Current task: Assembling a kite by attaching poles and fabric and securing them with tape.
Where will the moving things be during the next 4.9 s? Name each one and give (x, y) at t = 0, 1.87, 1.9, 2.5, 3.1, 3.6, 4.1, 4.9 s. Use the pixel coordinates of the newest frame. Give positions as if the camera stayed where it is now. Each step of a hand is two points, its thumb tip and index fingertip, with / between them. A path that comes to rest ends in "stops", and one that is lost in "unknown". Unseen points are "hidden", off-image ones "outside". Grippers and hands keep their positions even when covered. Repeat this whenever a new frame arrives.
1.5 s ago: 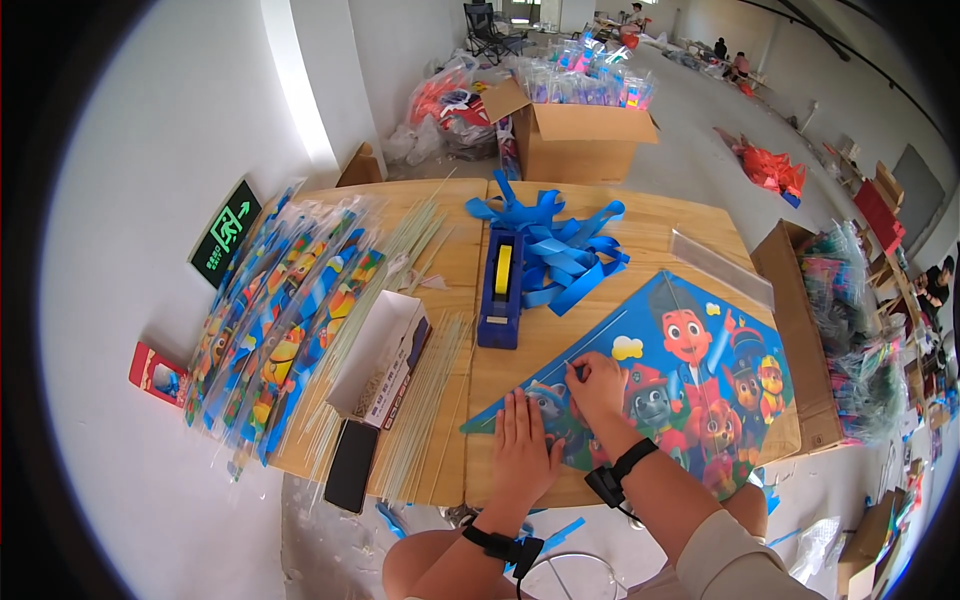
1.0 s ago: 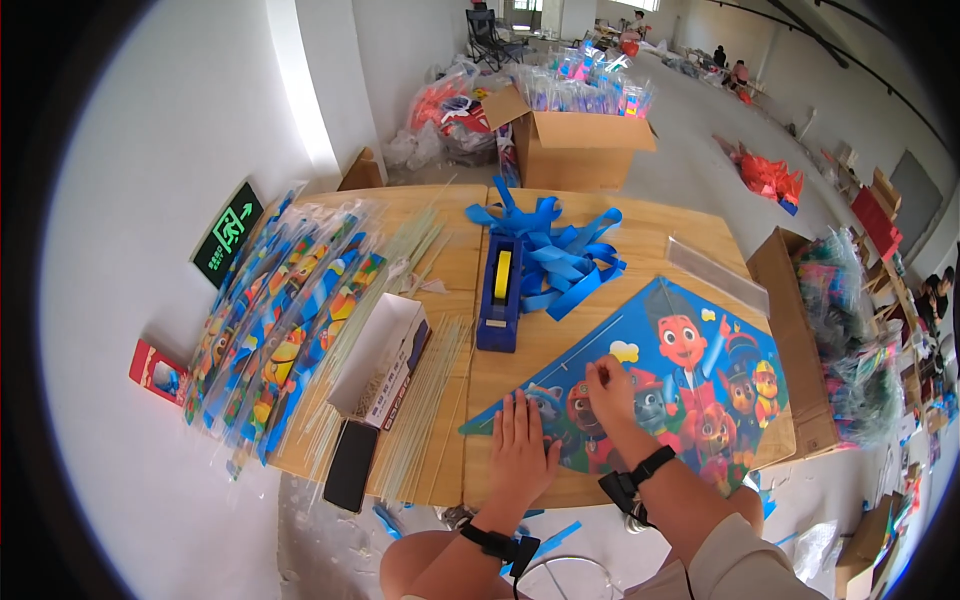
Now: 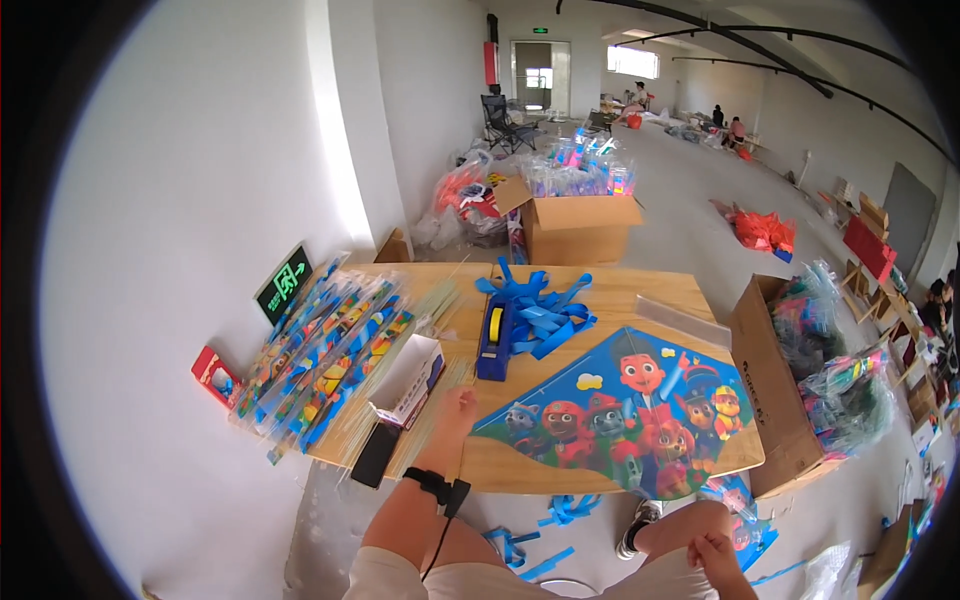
long strip of clear tape: hidden (475, 416) (475, 415) (475, 435) (480, 433) (512, 420) (642, 444) (662, 446)
left hand: (476, 401)/(472, 389) (450, 448)/(463, 449) (455, 449)/(466, 449) (459, 506)/(467, 505) (453, 518)/(463, 516) (464, 523)/(468, 517) (505, 518)/(503, 508) (535, 501)/(533, 498)
right hand: (695, 543)/(690, 550) (633, 539)/(628, 543) (627, 534)/(622, 539) (528, 415)/(523, 416) (502, 361)/(503, 371) (561, 327)/(563, 331) (753, 370)/(752, 364) (763, 389)/(763, 390)

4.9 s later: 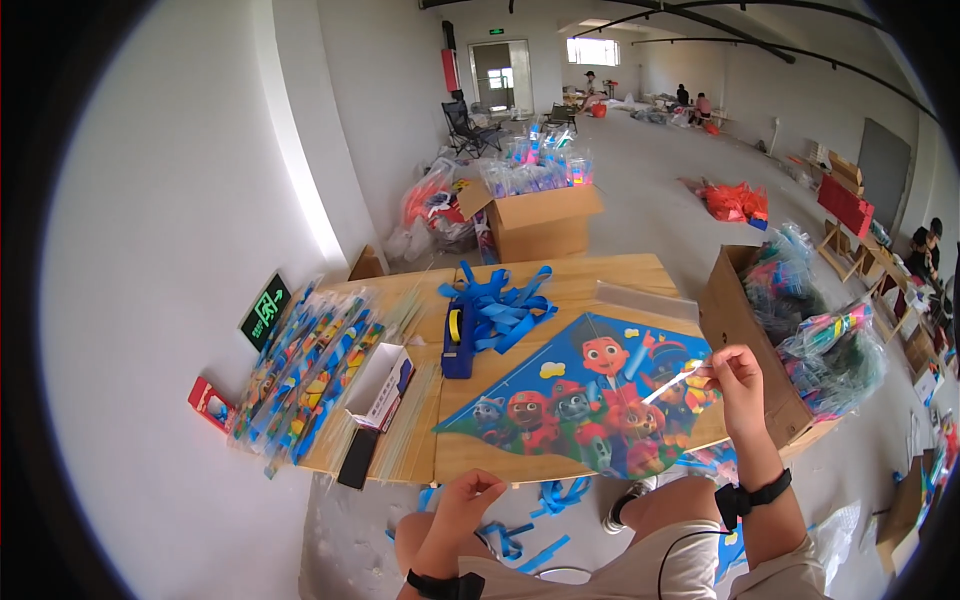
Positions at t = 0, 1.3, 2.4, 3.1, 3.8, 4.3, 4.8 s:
long strip of clear tape: (615, 424) (507, 382) (501, 392) stops
left hand: (501, 488)/(498, 486) (448, 432)/(442, 427) (448, 440)/(440, 433) stops
right hand: (716, 357)/(716, 359) (570, 333)/(573, 334) (564, 345)/(569, 346) stops

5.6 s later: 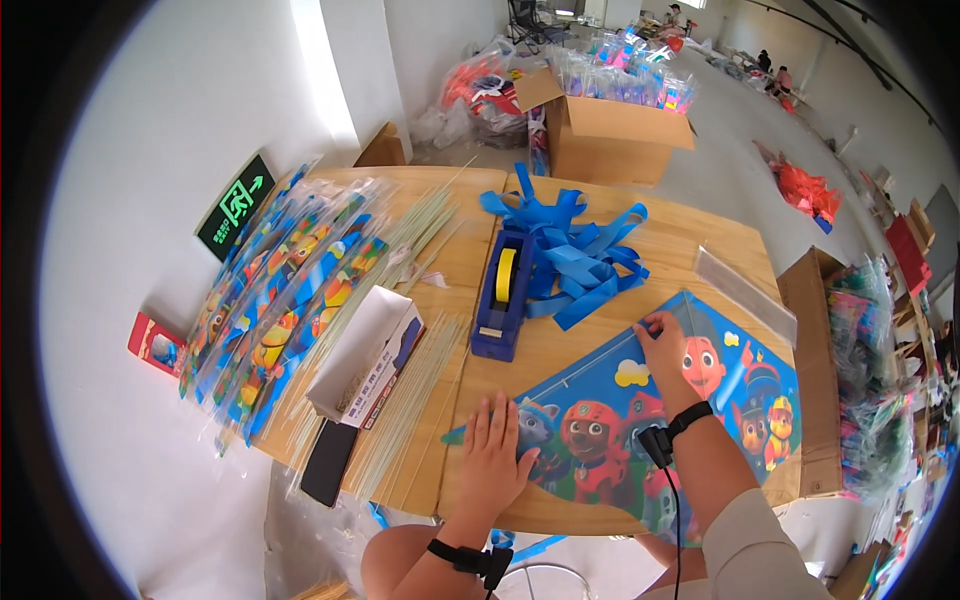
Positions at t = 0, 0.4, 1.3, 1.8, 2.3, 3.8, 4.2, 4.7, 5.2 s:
left hand: (535, 450)/(513, 405) (536, 449)/(522, 407) (538, 446)/(521, 406) (536, 447)/(521, 406) (533, 448)/(519, 406) (472, 450)/(461, 423) (467, 304)/(464, 308) (470, 287)/(467, 293) (459, 357)/(439, 354)
right hand: (638, 328)/(648, 325) (659, 323)/(663, 317) (573, 413)/(556, 384) (606, 386)/(595, 353) (649, 352)/(647, 319) (748, 543)/(737, 546) (718, 548)/(705, 552) stops

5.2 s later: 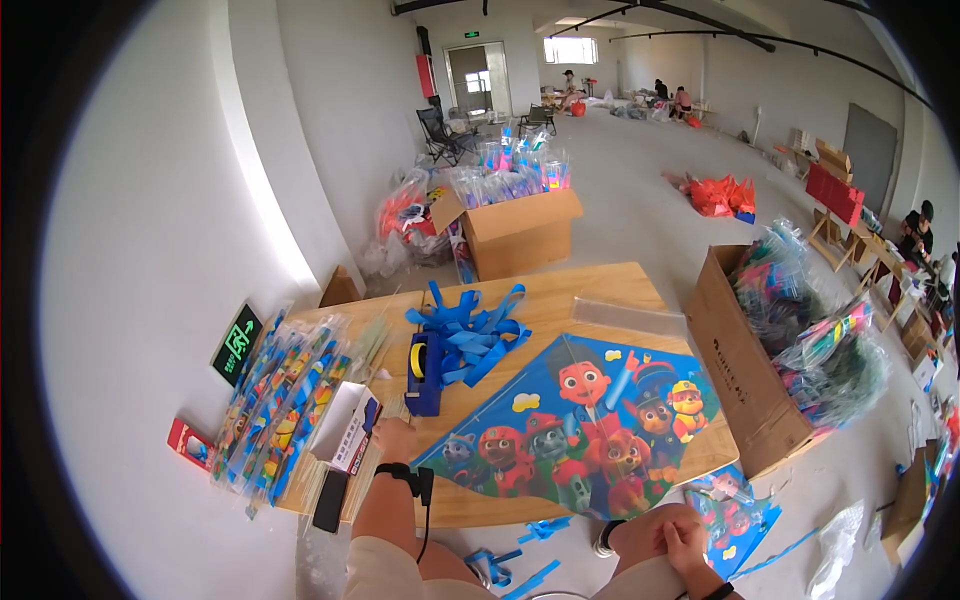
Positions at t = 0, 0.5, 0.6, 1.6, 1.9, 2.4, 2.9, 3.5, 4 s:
short piece of clear tape: (411, 421) (572, 515) (568, 533) (570, 569) outside outside (570, 589) (563, 580) (552, 581)
left hand: (412, 425)/(400, 426) (538, 536)/(566, 517) (545, 557)/(577, 533) outside/(563, 583) outside outside (563, 598)/(565, 587) (554, 593)/(552, 573) (548, 589)/(545, 585)
right hand: (667, 523)/(654, 532) (602, 550)/(598, 522) (592, 560)/(586, 528) (592, 564)/(578, 556) (572, 593)/(556, 593) outside/(567, 594) (572, 597)/(577, 563) (570, 599)/(571, 556) (554, 596)/(557, 577)

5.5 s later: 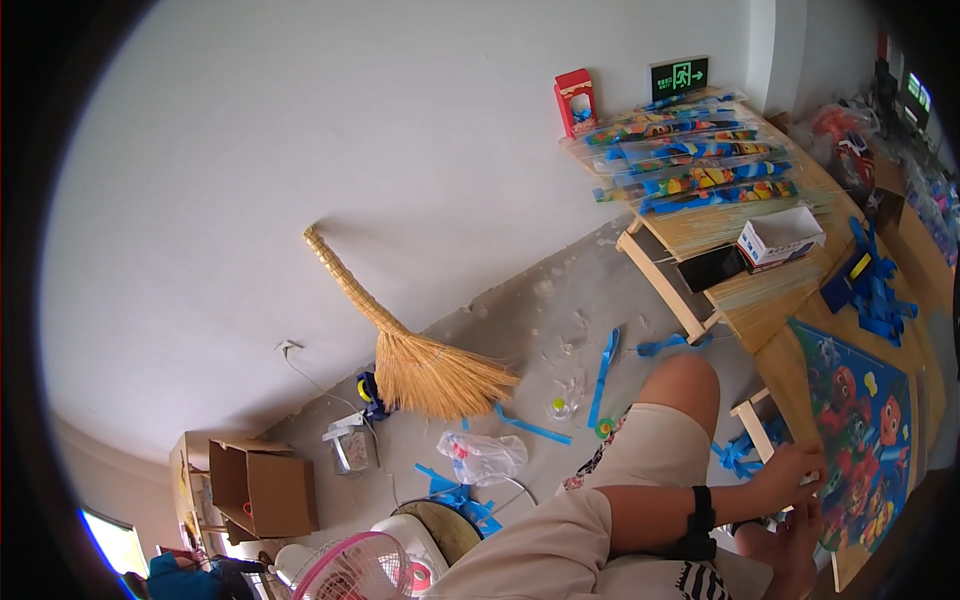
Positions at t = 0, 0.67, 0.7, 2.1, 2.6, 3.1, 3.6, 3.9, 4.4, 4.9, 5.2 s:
short piece of clear tape: hidden (829, 426) (830, 422) (825, 360) (826, 361) (825, 360) (831, 362) (833, 360) hidden hidden hidden
left hand: (813, 483)/(814, 479) (838, 418)/(839, 411) (839, 409)/(840, 403) (832, 344)/(829, 340) (832, 345)/(830, 343) (832, 346)/(830, 342) (824, 354)/(835, 347) (819, 377)/(826, 364) (817, 399)/(822, 380) (749, 267)/(748, 264) (805, 287)/(803, 289)
right hand: (799, 500)/(802, 499) (830, 444)/(831, 440) (832, 435)/(832, 431) (829, 367)/(833, 376) (828, 369)/(833, 377) (828, 371)/(832, 381) (834, 373)/(835, 385) (858, 416)/(855, 430) (803, 586)/(794, 590) (795, 582)/(784, 584) (792, 574)/(781, 579)

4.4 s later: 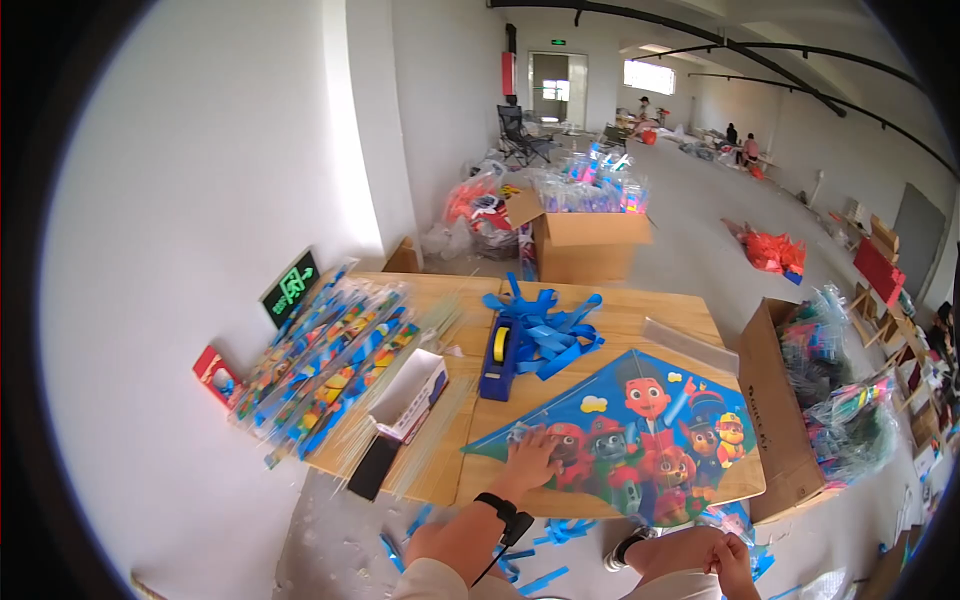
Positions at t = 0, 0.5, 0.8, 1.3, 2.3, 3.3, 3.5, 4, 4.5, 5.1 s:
short piece of clear tape: hidden hidden hidden hidden (476, 396) (640, 543) (620, 551) (619, 548) (567, 450) (545, 416)
left hand: (558, 460)/(550, 443) (408, 435)/(407, 431) (468, 403)/(470, 404) (472, 360)/(472, 374) (479, 391)/(473, 398) (618, 564)/(628, 533) (601, 547)/(604, 538) (612, 546)/(608, 540) (558, 444)/(552, 442) (539, 407)/(531, 406)
right hand: (718, 541)/(715, 550) (711, 542)/(705, 552) (699, 545)/(694, 557) (684, 548)/(679, 560) (678, 550)/(673, 563) (643, 551)/(640, 553) (634, 560)/(632, 562) (624, 553)/(622, 559) (574, 462)/(576, 471) (552, 418)/(555, 431)

